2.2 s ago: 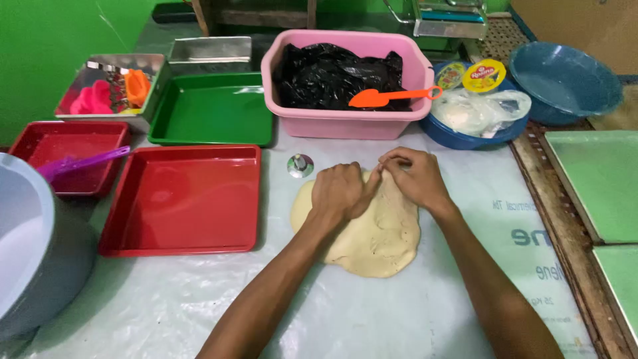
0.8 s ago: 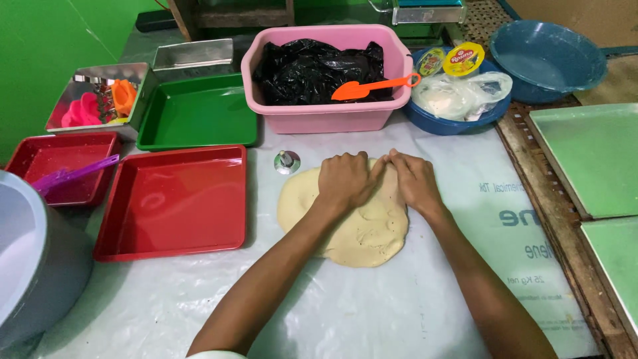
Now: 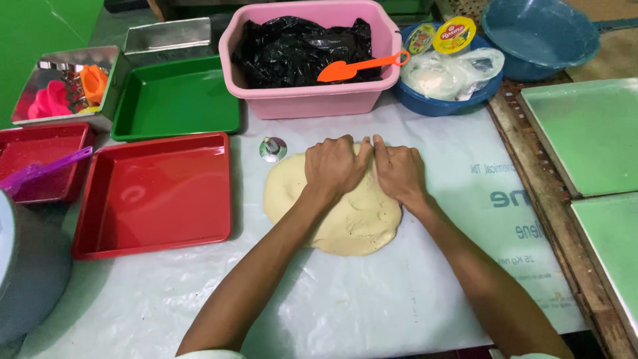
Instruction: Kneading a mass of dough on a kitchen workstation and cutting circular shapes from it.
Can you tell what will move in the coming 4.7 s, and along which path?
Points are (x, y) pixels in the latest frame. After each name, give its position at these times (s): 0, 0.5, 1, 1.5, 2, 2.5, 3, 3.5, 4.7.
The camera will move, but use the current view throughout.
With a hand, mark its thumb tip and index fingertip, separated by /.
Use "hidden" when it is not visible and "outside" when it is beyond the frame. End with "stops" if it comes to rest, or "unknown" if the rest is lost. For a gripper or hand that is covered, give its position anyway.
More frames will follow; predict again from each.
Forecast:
left hand: (368, 142)/(349, 159) (320, 147)/(323, 136) (313, 153)/(318, 158) (316, 151)/(308, 163) (318, 149)/(300, 165) (302, 138)/(295, 158) (292, 157)/(294, 159) (276, 147)/(275, 172) (266, 161)/(268, 171)
right hand: (376, 135)/(385, 174) (364, 166)/(364, 167) (303, 226)/(327, 239) (274, 261)/(309, 261) (326, 143)/(331, 140) (308, 149)/(330, 171) (306, 140)/(332, 172) (306, 138)/(326, 162) (262, 148)/(290, 179)

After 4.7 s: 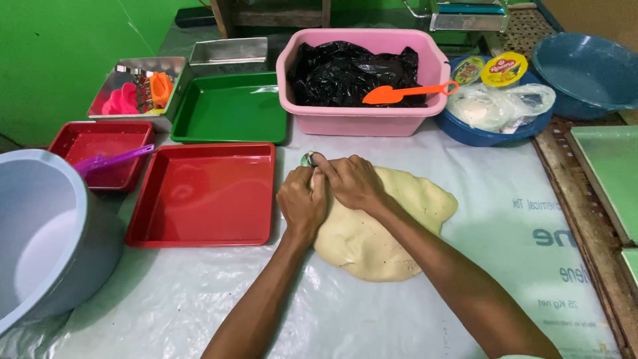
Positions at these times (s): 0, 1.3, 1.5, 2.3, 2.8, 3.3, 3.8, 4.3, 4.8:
left hand: (318, 171)/(317, 181) (323, 164)/(313, 170) (329, 160)/(318, 171) (375, 167)/(363, 169) (403, 172)/(391, 180) (396, 168)/(386, 184) (396, 159)/(386, 179) (405, 165)/(400, 157) (443, 173)/(439, 161)
right hand: (318, 158)/(338, 190) (338, 174)/(364, 192) (340, 168)/(364, 194) (371, 151)/(375, 170) (396, 149)/(400, 177) (400, 151)/(406, 190) (400, 152)/(402, 179) (433, 177)/(435, 186) (437, 196)/(442, 184)

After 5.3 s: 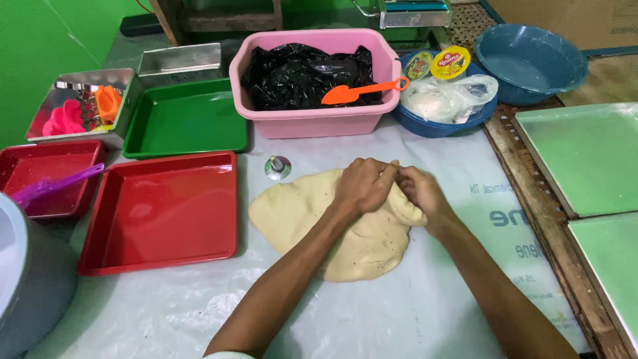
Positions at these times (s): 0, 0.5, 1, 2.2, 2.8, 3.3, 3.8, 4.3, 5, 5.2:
left hand: (394, 166)/(381, 195) (361, 139)/(378, 152) (406, 170)/(400, 167) (387, 177)/(372, 191) (338, 154)/(339, 148) (300, 190)/(269, 191) (261, 172)/(236, 172) (306, 173)/(282, 173) (340, 191)/(307, 147) (292, 190)/(280, 178)
right hand: (399, 171)/(396, 178) (349, 209)/(372, 204) (366, 196)/(372, 200) (398, 173)/(400, 171) (348, 171)/(355, 149) (338, 186)/(350, 163) (340, 181)/(349, 163) (344, 177)/(349, 166) (321, 148)/(310, 142) (305, 182)/(302, 168)

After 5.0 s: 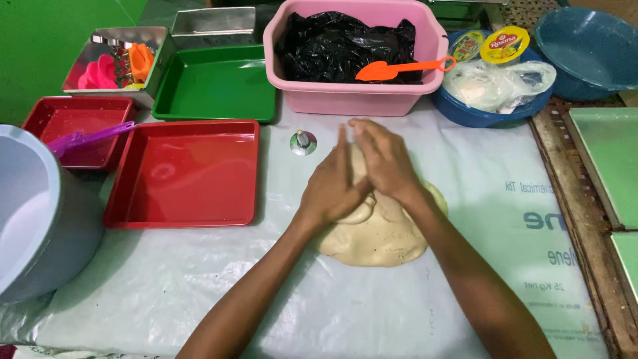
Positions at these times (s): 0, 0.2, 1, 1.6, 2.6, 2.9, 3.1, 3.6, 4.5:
pale yellow dough mass: (373, 211) (373, 210) (379, 212) (379, 214) (376, 215) (374, 215) (377, 216) (375, 223) (371, 226)
left hand: (374, 174)/(344, 127) (325, 169)/(312, 156) (348, 175)/(327, 189) (350, 169)/(328, 183) (364, 192)/(348, 167) (353, 197)/(355, 170) (349, 194)/(353, 173) (371, 173)/(375, 178) (390, 251)/(400, 199)
right hand: (359, 129)/(348, 123) (338, 162)/(335, 148) (344, 152)/(350, 159) (347, 147)/(351, 165) (359, 148)/(366, 147) (355, 151)/(348, 163) (358, 148)/(363, 170) (352, 194)/(368, 194) (373, 160)/(371, 170)

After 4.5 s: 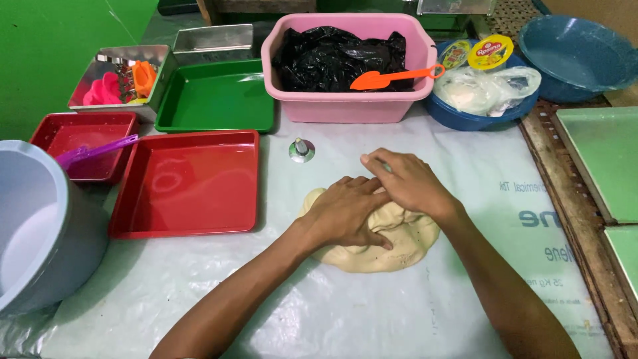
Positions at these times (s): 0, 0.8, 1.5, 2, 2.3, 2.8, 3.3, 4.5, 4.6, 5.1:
pale yellow dough mass: (369, 225) (372, 226) (368, 229) (367, 229) (370, 227) (376, 228) (371, 232) (344, 220) stops
left hand: (388, 250)/(396, 199) (393, 176)/(367, 206) (391, 197)/(362, 200) (416, 215)/(386, 188) (433, 228)/(402, 186) (414, 233)/(427, 195) (391, 228)/(413, 184) (273, 154)/(328, 169) (270, 154)/(326, 169) (310, 166)/(326, 162)
right hand: (369, 161)/(367, 171) (379, 185)/(393, 201) (393, 180)/(400, 197) (416, 172)/(425, 185) (418, 171)/(428, 188) (464, 166)/(450, 174) (431, 175)/(396, 155) (277, 191)/(312, 161) (273, 189)/(309, 155) (285, 182)/(306, 149)

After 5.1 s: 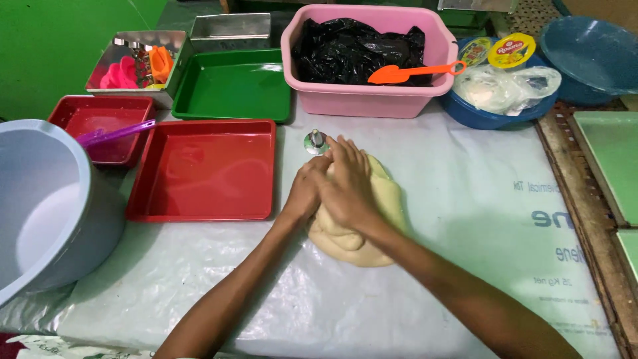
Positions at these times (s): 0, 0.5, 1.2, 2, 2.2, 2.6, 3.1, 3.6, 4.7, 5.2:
left hand: (330, 158)/(344, 154) (393, 163)/(373, 133) (410, 203)/(380, 147) (398, 219)/(363, 162) (398, 218)/(362, 162) (388, 207)/(361, 160) (340, 144)/(344, 122) (369, 150)/(360, 124) (341, 188)/(306, 174) (354, 190)/(321, 171)
right hand: (307, 171)/(327, 140) (382, 154)/(373, 139) (367, 183)/(378, 149) (362, 204)/(367, 159) (361, 205)/(371, 160) (380, 206)/(367, 158) (352, 150)/(347, 124) (389, 146)/(365, 126) (384, 166)/(383, 177) (391, 182)/(393, 163)

